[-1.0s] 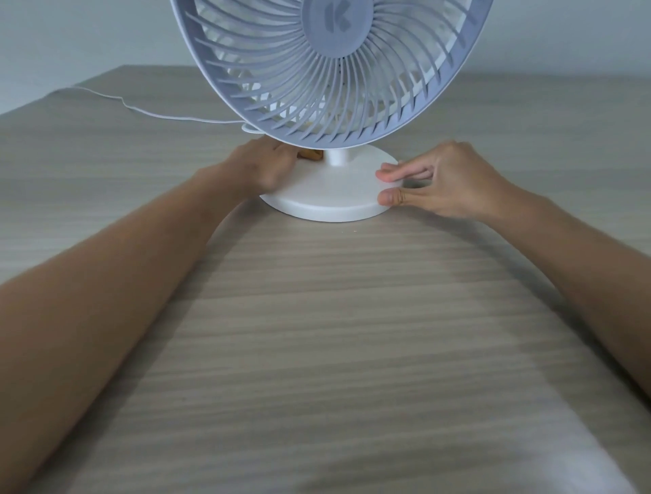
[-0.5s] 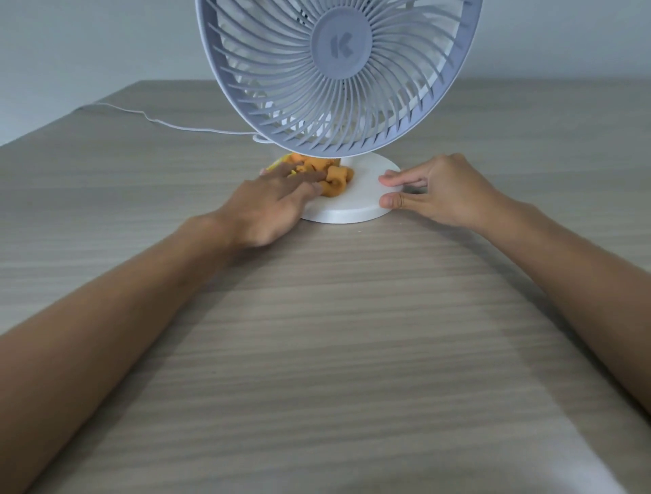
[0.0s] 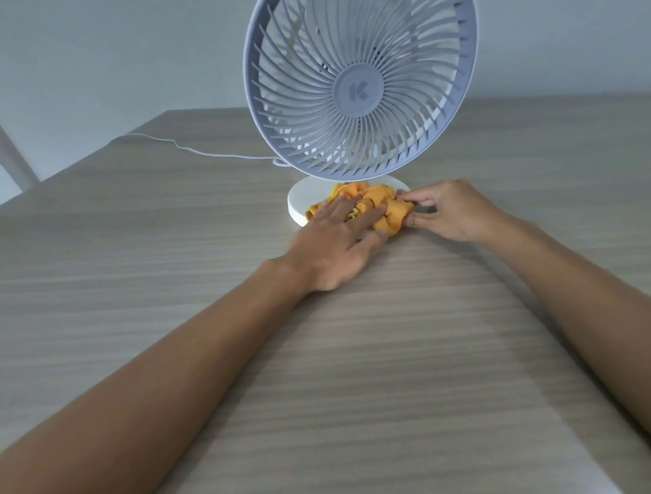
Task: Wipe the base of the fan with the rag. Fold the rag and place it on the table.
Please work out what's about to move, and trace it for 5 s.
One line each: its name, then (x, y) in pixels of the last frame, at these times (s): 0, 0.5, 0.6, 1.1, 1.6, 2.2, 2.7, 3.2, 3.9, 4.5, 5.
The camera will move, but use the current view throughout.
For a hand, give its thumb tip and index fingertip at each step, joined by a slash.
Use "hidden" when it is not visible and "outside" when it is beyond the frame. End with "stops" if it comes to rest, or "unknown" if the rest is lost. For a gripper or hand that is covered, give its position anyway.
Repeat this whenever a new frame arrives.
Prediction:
orange rag with yellow trim: (366, 206) (344, 208) (345, 210) (429, 167) (381, 184) (343, 206) (302, 188) (338, 213) (394, 234) (303, 267) (250, 261)
left hand: (381, 230)/(384, 203) (309, 174)/(318, 192) (304, 175)/(310, 200) (340, 213)/(307, 184) (337, 228)/(315, 184) (329, 239)/(305, 178) (331, 237)/(312, 179) (332, 234)/(293, 165) (331, 250)/(281, 177) (299, 304)/(299, 232) (190, 233)/(190, 231)
right hand: (399, 226)/(393, 198) (330, 228)/(334, 200) (337, 227)/(341, 206) (435, 160)/(446, 157) (376, 179)/(379, 183) (351, 207)/(336, 188) (297, 191)/(299, 175) (339, 214)/(329, 207) (398, 236)/(403, 233) (304, 271)/(307, 277) (244, 195)/(283, 232)

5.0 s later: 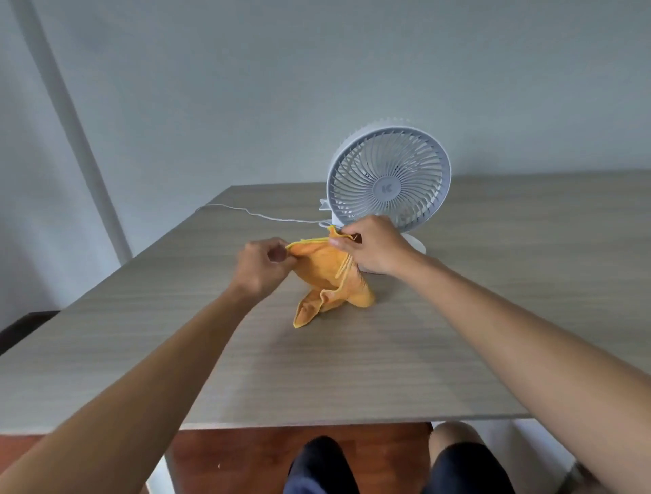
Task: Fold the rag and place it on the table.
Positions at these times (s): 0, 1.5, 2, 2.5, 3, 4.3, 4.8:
orange rag with yellow trim: (329, 276) (239, 224) (244, 222) (262, 209) (265, 196) (309, 329) (309, 329)
left hand: (294, 261)/(293, 261) (210, 141)/(204, 149) (201, 126)/(192, 139) (225, 124)/(208, 141) (229, 116)/(213, 123) (280, 290)/(275, 277) (290, 298)/(273, 274)
right hand: (330, 241)/(350, 259) (278, 160)/(279, 166) (264, 115)/(274, 120) (287, 115)/(298, 127) (293, 130)/(295, 127) (332, 289)/(335, 277) (306, 294)/(309, 275)

